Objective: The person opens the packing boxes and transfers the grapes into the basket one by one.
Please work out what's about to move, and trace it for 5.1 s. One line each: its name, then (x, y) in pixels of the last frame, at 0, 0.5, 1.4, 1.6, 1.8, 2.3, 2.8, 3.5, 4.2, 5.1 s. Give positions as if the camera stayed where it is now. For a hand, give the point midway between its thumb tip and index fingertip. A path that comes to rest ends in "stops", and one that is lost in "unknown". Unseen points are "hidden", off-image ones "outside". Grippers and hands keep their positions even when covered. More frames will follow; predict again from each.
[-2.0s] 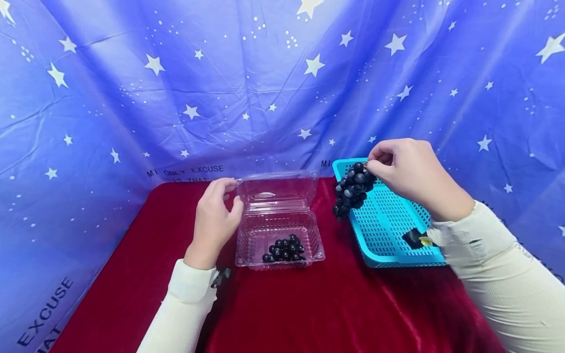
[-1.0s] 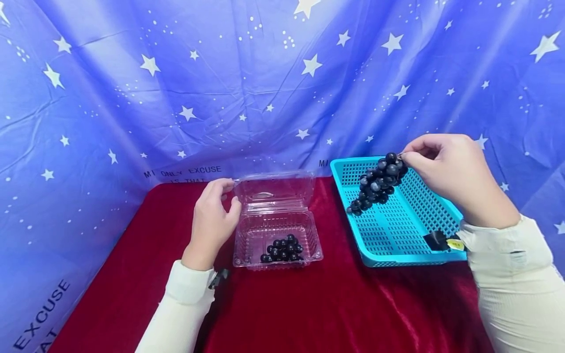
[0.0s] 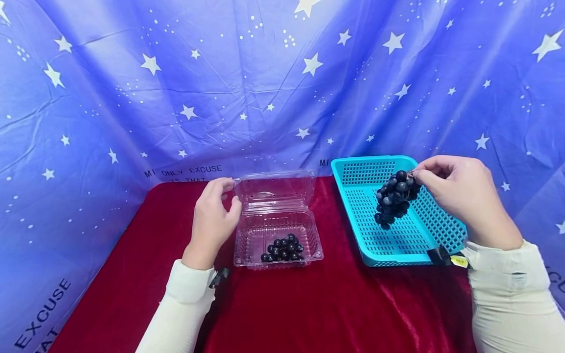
large bunch of dark grapes: (395, 198) (392, 208) (387, 218) (387, 222) (390, 226) (392, 227) (393, 230) stops
right hand: (424, 172) (421, 185) (421, 201) (424, 213) (425, 220) (429, 224) (435, 230) (428, 224) (411, 214) (360, 203)

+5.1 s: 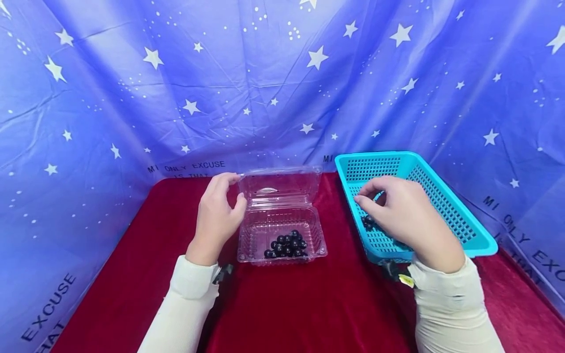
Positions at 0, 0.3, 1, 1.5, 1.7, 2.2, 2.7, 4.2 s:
right hand: (365, 200) (357, 201) (329, 221) (321, 232) (318, 236) (316, 247) (311, 246) (305, 239)

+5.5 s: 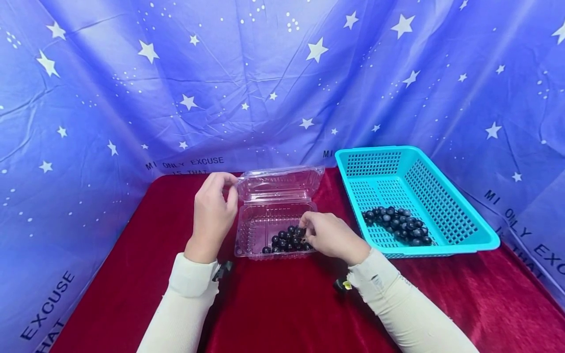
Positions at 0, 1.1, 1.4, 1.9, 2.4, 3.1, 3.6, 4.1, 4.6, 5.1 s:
small bunch of black grapes: (289, 240) (291, 241) (291, 240) (290, 239) (288, 236) (295, 234) (301, 229) (311, 221) (327, 210) (344, 202)
right hand: (311, 233) (309, 226) (307, 227) (311, 230) (310, 223) (310, 217) (314, 212) (325, 206) (344, 195) (363, 188)

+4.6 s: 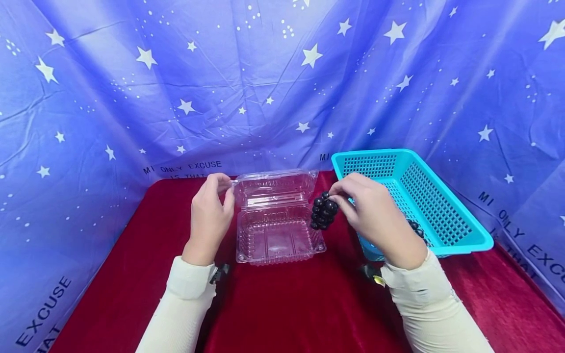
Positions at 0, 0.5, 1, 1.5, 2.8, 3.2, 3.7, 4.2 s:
small bunch of black grapes: (323, 212) (339, 204) (359, 199) (372, 205) (395, 219) (386, 225) (385, 230) (386, 234)
right hand: (339, 197) (357, 189) (379, 183) (392, 189) (411, 202) (398, 210) (400, 216) (410, 221)

